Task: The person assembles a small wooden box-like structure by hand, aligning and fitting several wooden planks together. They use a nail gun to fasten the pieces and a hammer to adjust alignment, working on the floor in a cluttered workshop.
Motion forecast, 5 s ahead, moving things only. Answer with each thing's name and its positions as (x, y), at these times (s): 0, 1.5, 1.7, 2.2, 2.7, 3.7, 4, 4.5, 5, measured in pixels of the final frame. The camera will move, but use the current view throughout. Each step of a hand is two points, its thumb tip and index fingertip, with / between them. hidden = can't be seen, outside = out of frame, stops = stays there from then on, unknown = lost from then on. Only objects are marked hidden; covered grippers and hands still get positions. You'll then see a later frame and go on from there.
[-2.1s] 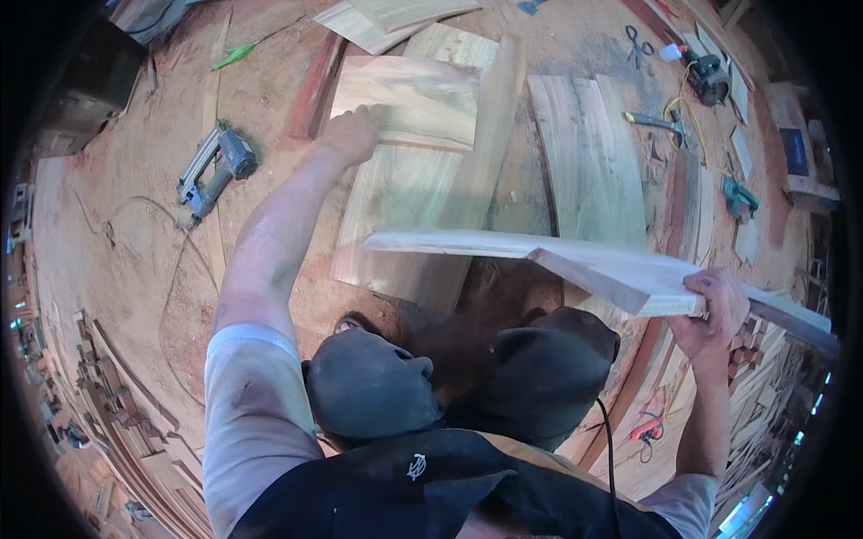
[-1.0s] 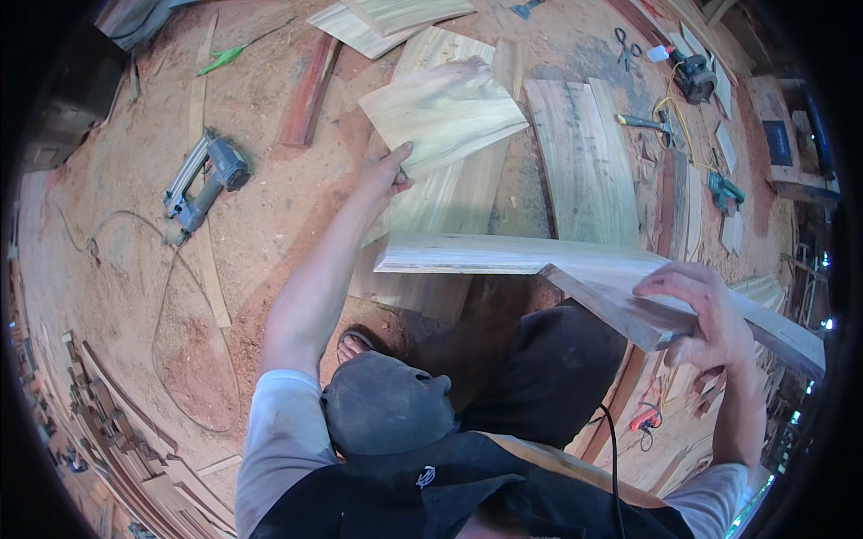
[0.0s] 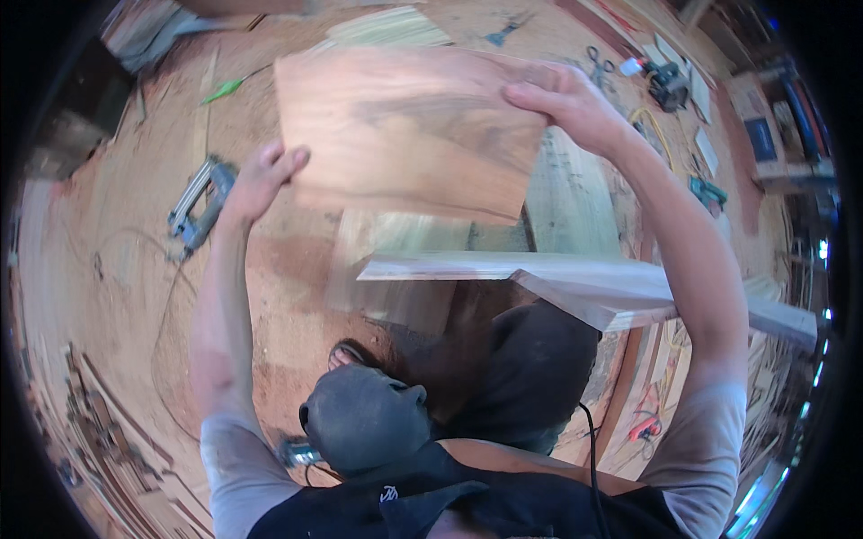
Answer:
small rectangular wooden panel: (411, 132) (400, 137) (395, 177) (406, 182) (405, 181) (409, 186) (409, 186) (398, 190) (367, 209)
left hand: (308, 156)/(308, 153) (403, 164)/(395, 149) (381, 245)/(381, 219) (385, 261)/(384, 248) (386, 262)/(387, 249) (385, 262)/(389, 247) (386, 255)/(392, 249) (379, 261)/(379, 258) (371, 266)/(369, 265)
right hand: (507, 94)/(497, 79) (371, 139)/(418, 103) (380, 166)/(403, 128) (398, 181)/(425, 145) (400, 201)/(411, 168) (386, 211)/(408, 207) (385, 211)/(406, 207) (370, 220)/(387, 209) (357, 223)/(364, 212)

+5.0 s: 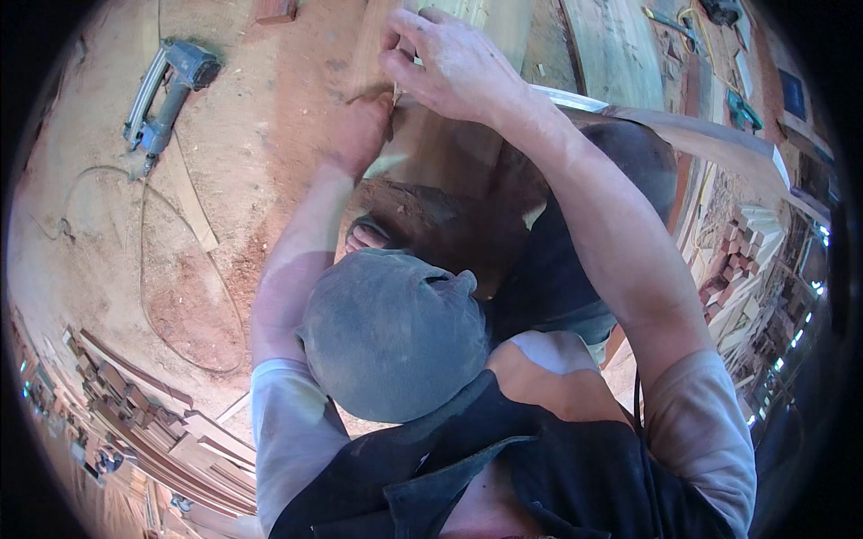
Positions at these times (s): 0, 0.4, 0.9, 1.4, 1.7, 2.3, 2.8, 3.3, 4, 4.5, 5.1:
small rectangular wooden panel: (388, 47) (387, 41) (399, 10) (397, 12) outside outside outside (424, 3) (463, 26) (456, 27) (478, 47)
large notched wooden board: (614, 115) (614, 115) (614, 115) (652, 126) (637, 123) (642, 137) (661, 168) (613, 188) (615, 198) (682, 177) (651, 160)
left hand: (388, 120)/(386, 119) (387, 122)/(388, 125) (395, 121)/(398, 97) (423, 117)/(384, 52) (406, 119)/(406, 76) (402, 102)/(397, 80) (414, 101)/(411, 82) (382, 111)/(383, 93) (393, 130)/(397, 109) (396, 135)/(400, 112) (392, 159)/(403, 145)
right hand: (387, 58)/(394, 45) (384, 65)/(394, 53) (398, 93)/(408, 67) (519, 123)/(502, 60) (534, 149)/(535, 96) (722, 198)/(758, 191) (720, 231)/(752, 210) (651, 220)/(655, 223) (663, 246)/(658, 241) unknown

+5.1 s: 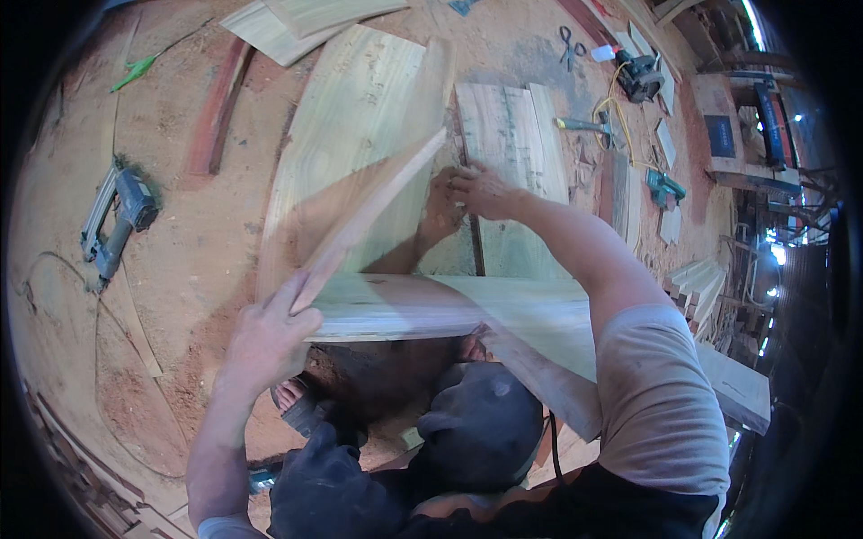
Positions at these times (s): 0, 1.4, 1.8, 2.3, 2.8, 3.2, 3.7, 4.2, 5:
small rectangular wooden panel: (371, 218) (367, 199) (355, 205) (360, 193) (350, 227) (349, 210) (357, 204) (346, 200) (346, 234)
large notched wooden board: (533, 317) (437, 289) stops
wide pale plank with dark streaks: (506, 168) (537, 187) stops
left hand: (297, 332)/(304, 324) (332, 300)/(342, 273) (322, 296)/(321, 266) (332, 266)/(333, 254) (326, 262)/(328, 250) (327, 259)/(330, 248) (340, 273)/(341, 265) (340, 275)/(340, 263) (334, 272)/(333, 263)
right hand: (465, 208)/(458, 197) (335, 200)/(414, 153) (347, 212)/(415, 160) (352, 204)/(387, 136) (329, 213)/(355, 215) (332, 211)/(360, 211) (336, 246)/(367, 240) (334, 286)/(345, 254) (341, 292)/(348, 260)

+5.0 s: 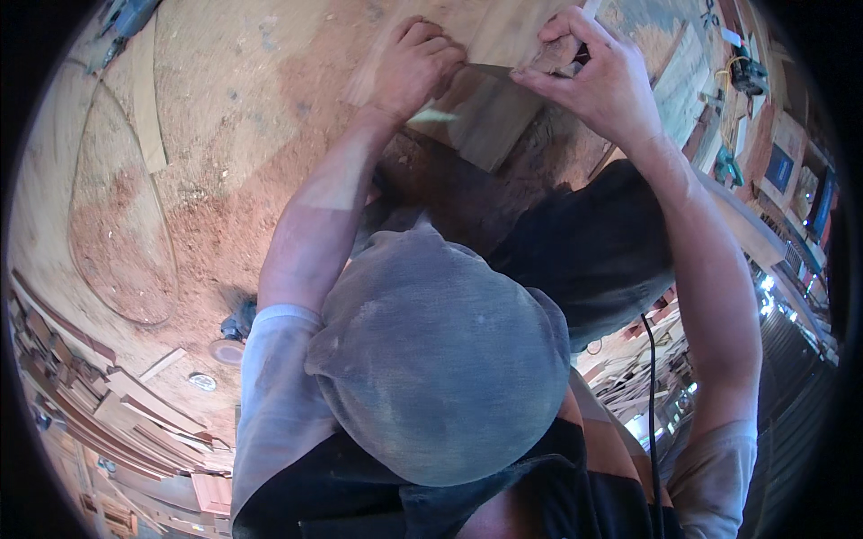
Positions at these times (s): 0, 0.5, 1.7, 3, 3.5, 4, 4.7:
small rectangular wooden panel: (523, 24) (524, 23) outside (515, 28) outside (518, 24) (502, 52)
blue pneumatic nail gun: (128, 19) (128, 19) (128, 19) (128, 19) (128, 19) outside (313, 108)
left hand: (455, 66)/(463, 55) (453, 68)/(460, 57) (460, 74)/(475, 36) (457, 57)/(466, 42) (448, 61)/(448, 53) outside (277, 91)/(283, 83)
right hand: (524, 70)/(553, 41) (522, 73)/(551, 41) (518, 65)/(544, 28) (528, 58)/(559, 29) (528, 69)/(552, 43) (534, 55)/(562, 33) (519, 49)/(548, 26)

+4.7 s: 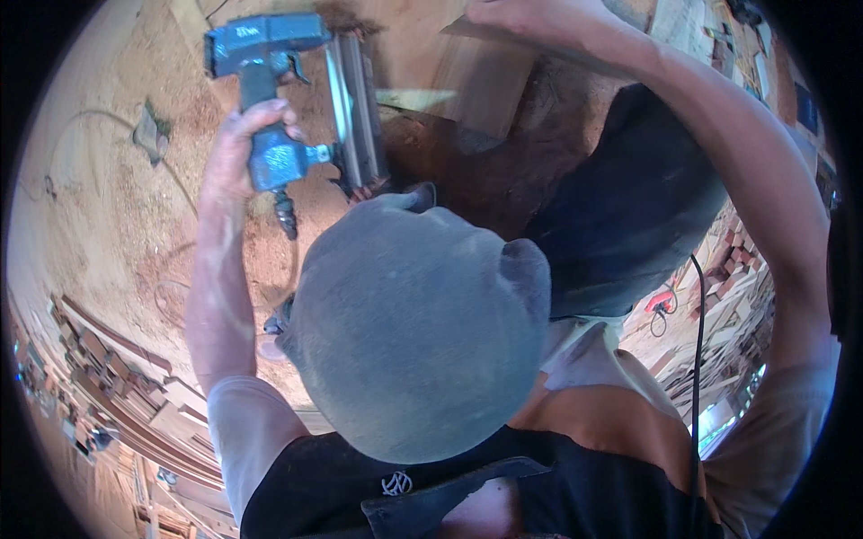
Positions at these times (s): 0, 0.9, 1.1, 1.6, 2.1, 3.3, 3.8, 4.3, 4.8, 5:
small rectangular wooden panel: (458, 13) outside outside outside outside outside outside outside outside outside
blue pneumatic nail gun: (294, 101) (334, 97) (338, 98) (338, 98) (338, 98) (335, 100) (332, 73) (313, 53) stops
left hand: (273, 98)/(281, 93) (326, 94)/(328, 98) (345, 75)/(332, 67) (450, 46)/(455, 33) (450, 48)/(454, 36) (336, 104)/(316, 97) (336, 88)/(323, 74) (459, 71)/(447, 57) (457, 45)/(468, 38) (466, 49)/(469, 46)
right hand: (472, 6)/outside (482, 13)/outside (494, 16)/outside (506, 22)/outside (505, 21)/outside (498, 19)/outside (500, 28)/outside (507, 37)/(522, 2) (496, 22)/outside (498, 5)/outside

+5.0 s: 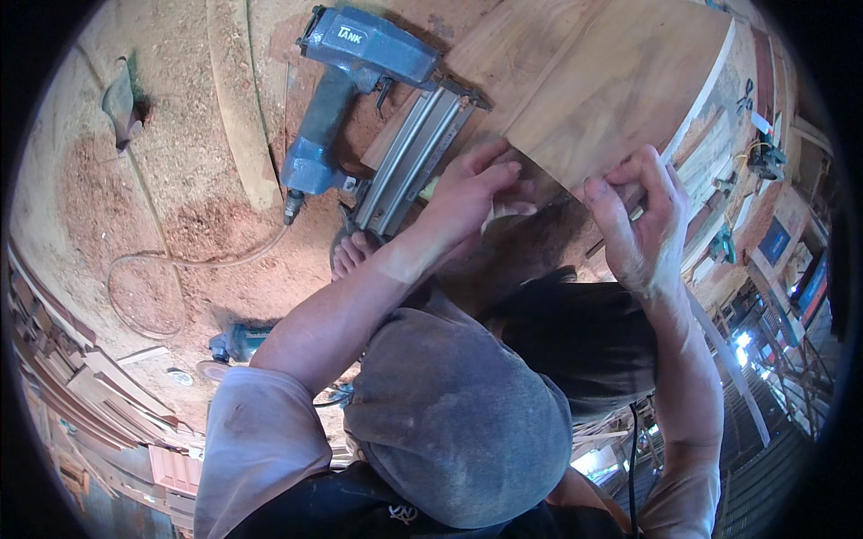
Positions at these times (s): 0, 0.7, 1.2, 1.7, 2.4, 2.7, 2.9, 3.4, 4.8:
small rectangular wooden panel: (620, 94) (609, 104) (541, 26) (532, 25) (573, 130) (574, 125) (587, 122) (613, 105) (560, 138)
blue pneumatic nail gun: (361, 115) (361, 115) (361, 115) (361, 115) (360, 112) (356, 108) (370, 116) (369, 118) (344, 104)
left hand: (515, 165)/(512, 145) (493, 145)/(500, 136) (438, 117)/(453, 109) (449, 125)/(469, 106) (370, 80)/(329, 51) (358, 100)/(343, 79) (378, 117)/(369, 103) (380, 114)/(368, 105) (493, 137)/(493, 125)
right hand: (589, 185)/(616, 182) (602, 141)/(609, 158) (545, 123)/(548, 138) (539, 132)/(542, 134) (579, 139)/(598, 145) (589, 151)/(597, 152) (592, 146)/(613, 159) (592, 162)/(609, 171) (620, 107)/(630, 69)

